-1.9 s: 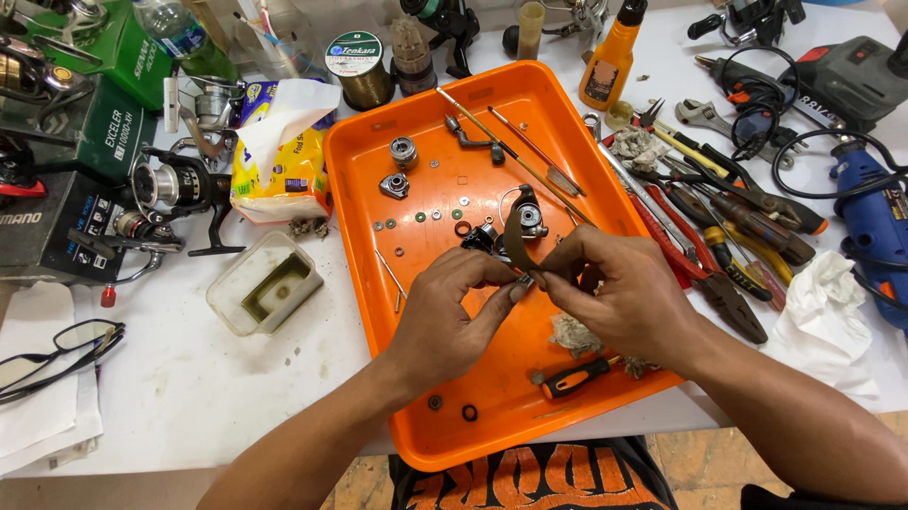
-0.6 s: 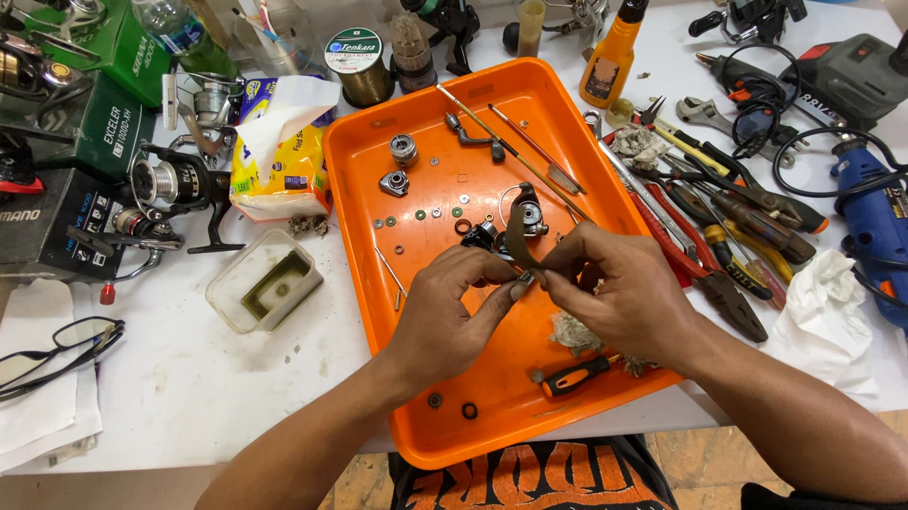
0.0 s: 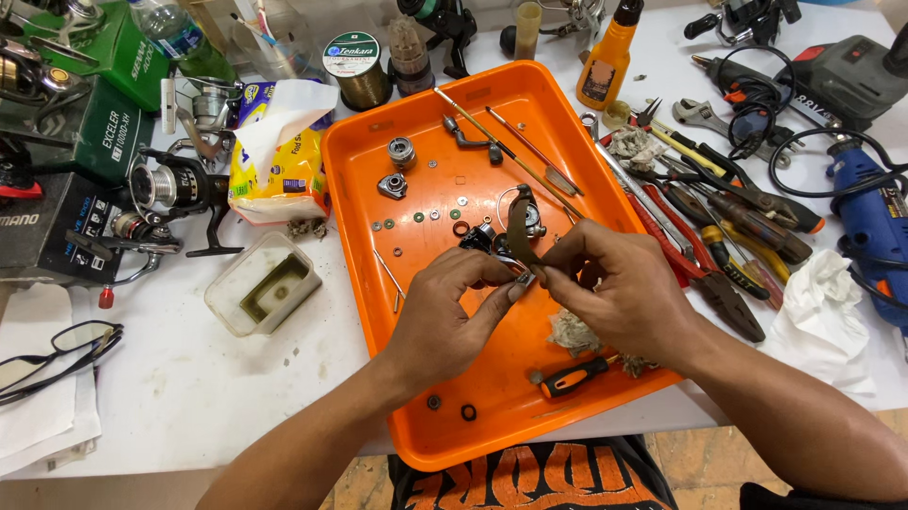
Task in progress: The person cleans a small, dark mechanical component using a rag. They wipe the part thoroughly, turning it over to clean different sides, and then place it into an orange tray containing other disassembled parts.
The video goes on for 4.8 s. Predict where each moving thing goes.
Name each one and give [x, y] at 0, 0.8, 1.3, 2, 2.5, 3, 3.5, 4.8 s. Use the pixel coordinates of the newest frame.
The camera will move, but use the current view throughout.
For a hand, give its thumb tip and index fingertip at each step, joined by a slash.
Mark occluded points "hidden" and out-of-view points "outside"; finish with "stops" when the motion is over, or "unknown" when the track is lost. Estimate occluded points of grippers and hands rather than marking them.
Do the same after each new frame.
dark sandpaper strip: [519, 241] [526, 237] [522, 242] [544, 219] [514, 245] stops
right hand: [545, 271]/[551, 266] [545, 278]/[549, 268] [542, 282]/[547, 274] [558, 256]/[563, 248] [540, 278]/[545, 270] stops

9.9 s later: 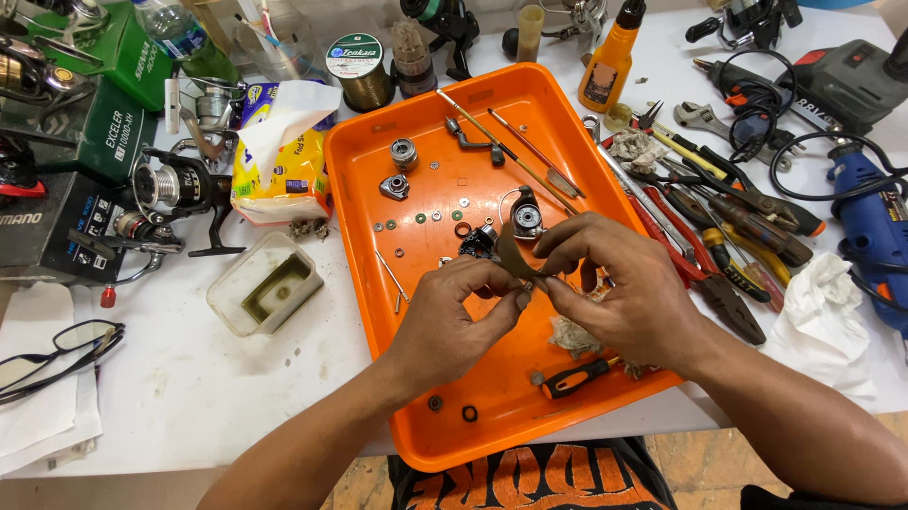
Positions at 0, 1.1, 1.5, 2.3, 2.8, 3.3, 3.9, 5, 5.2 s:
dark sandpaper strip: [511, 256] [501, 266] [504, 267] [498, 289] [499, 292] [519, 264] [500, 281] [511, 265] [507, 266]
left hand: [522, 292]/[523, 295] [526, 296]/[527, 300] [524, 298]/[528, 302] [531, 308]/[526, 306] [532, 308]/[530, 303] [526, 304]/[523, 300] [535, 309]/[532, 294] [531, 298]/[528, 296] [531, 299]/[523, 298]
right hand: [543, 276]/[543, 270] [539, 281]/[539, 277] [538, 283]/[538, 277] [531, 292]/[536, 291] [533, 293]/[537, 293] [546, 288]/[553, 282] [537, 291]/[545, 287] [542, 286]/[551, 279] [543, 287]/[551, 280]

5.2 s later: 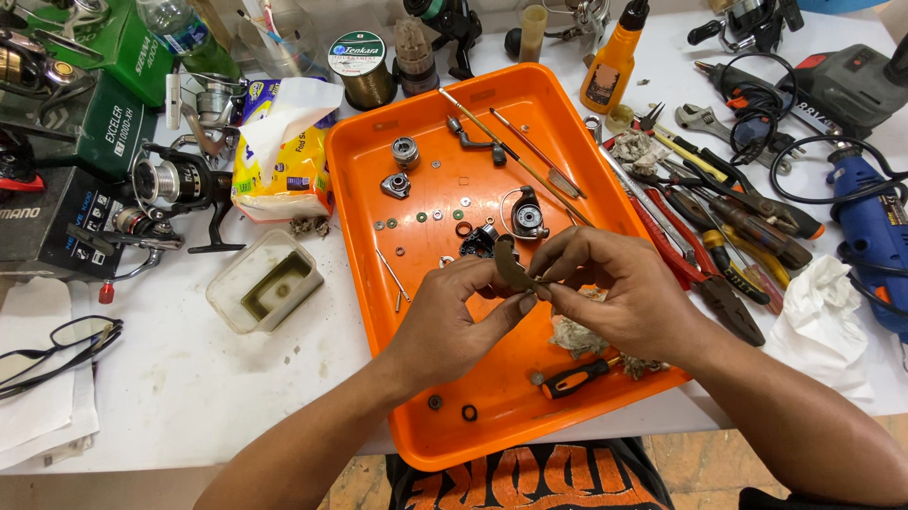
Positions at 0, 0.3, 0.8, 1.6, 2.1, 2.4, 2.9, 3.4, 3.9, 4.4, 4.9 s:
dark sandpaper strip: [509, 265] [506, 262] [500, 269] [503, 275] [504, 275] [500, 279] [503, 278] [534, 250] [507, 263] [502, 277] [502, 278]
right hand: [545, 287]/[553, 280] [545, 289]/[553, 284] [532, 287]/[535, 280] [538, 285]/[539, 278] [538, 287]/[539, 280] [528, 286]/[532, 281] [533, 286]/[535, 281] [550, 276]/[547, 270] [539, 282]/[532, 269] [534, 289]/[530, 278] [534, 287]/[530, 280]

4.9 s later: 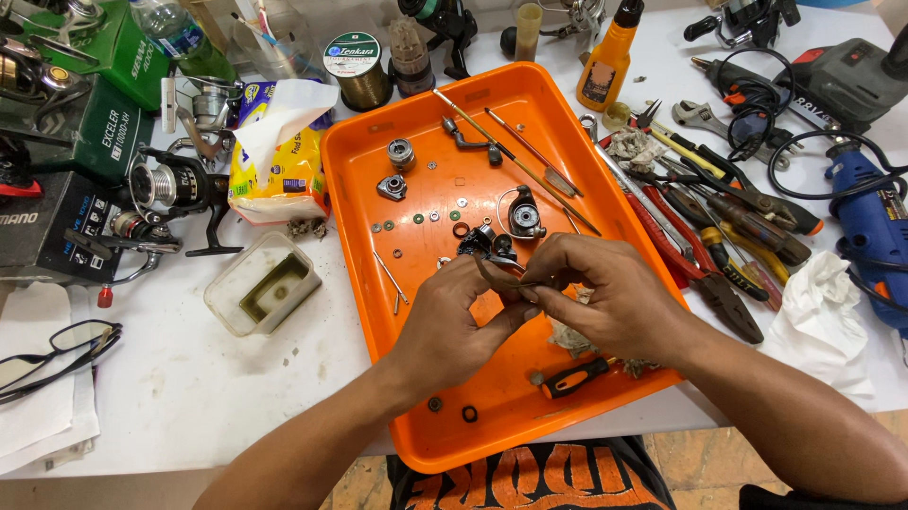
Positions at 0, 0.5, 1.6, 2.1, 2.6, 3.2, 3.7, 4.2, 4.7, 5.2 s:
dark sandpaper strip: [498, 278] [506, 299] [520, 291] [511, 297] [509, 251] [506, 259] [512, 254] [535, 231] [510, 253] [508, 258]
right hand: [531, 287]/[526, 279] [531, 289]/[525, 284] [535, 292]/[529, 287] [535, 291]/[531, 286] [543, 264]/[535, 255] [528, 285]/[518, 276] [536, 278]/[526, 267] [543, 262]/[540, 247] [531, 280]/[522, 274] [538, 281]/[529, 276]

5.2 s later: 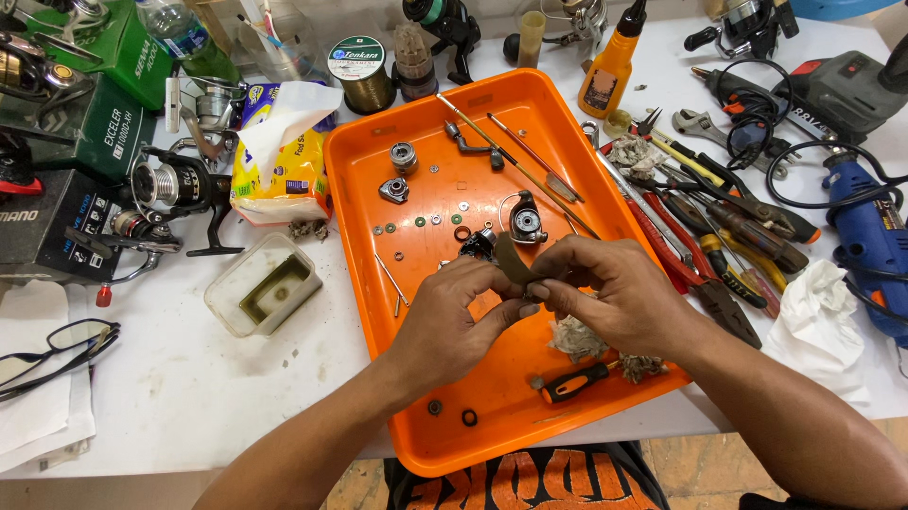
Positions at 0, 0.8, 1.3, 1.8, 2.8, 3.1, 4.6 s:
dark sandpaper strip: [512, 262] [504, 268] [507, 266] [512, 252] [513, 255] [517, 253] [492, 304]
small metal reel part: [526, 296] [524, 298] [523, 296] [524, 293] [521, 293] [522, 288] [561, 256]
left hand: [533, 301]/[522, 299] [536, 298]/[528, 294] [531, 295]/[525, 296] [528, 295]/[525, 297] [527, 290]/[528, 297] [520, 290]/[527, 298] [460, 238]/[472, 259]
right hand: [542, 285]/[533, 280] [535, 290]/[533, 277] [538, 289]/[530, 277] [541, 286]/[534, 276] [536, 286]/[532, 278] [537, 285]/[531, 278] [516, 322]/[529, 319]

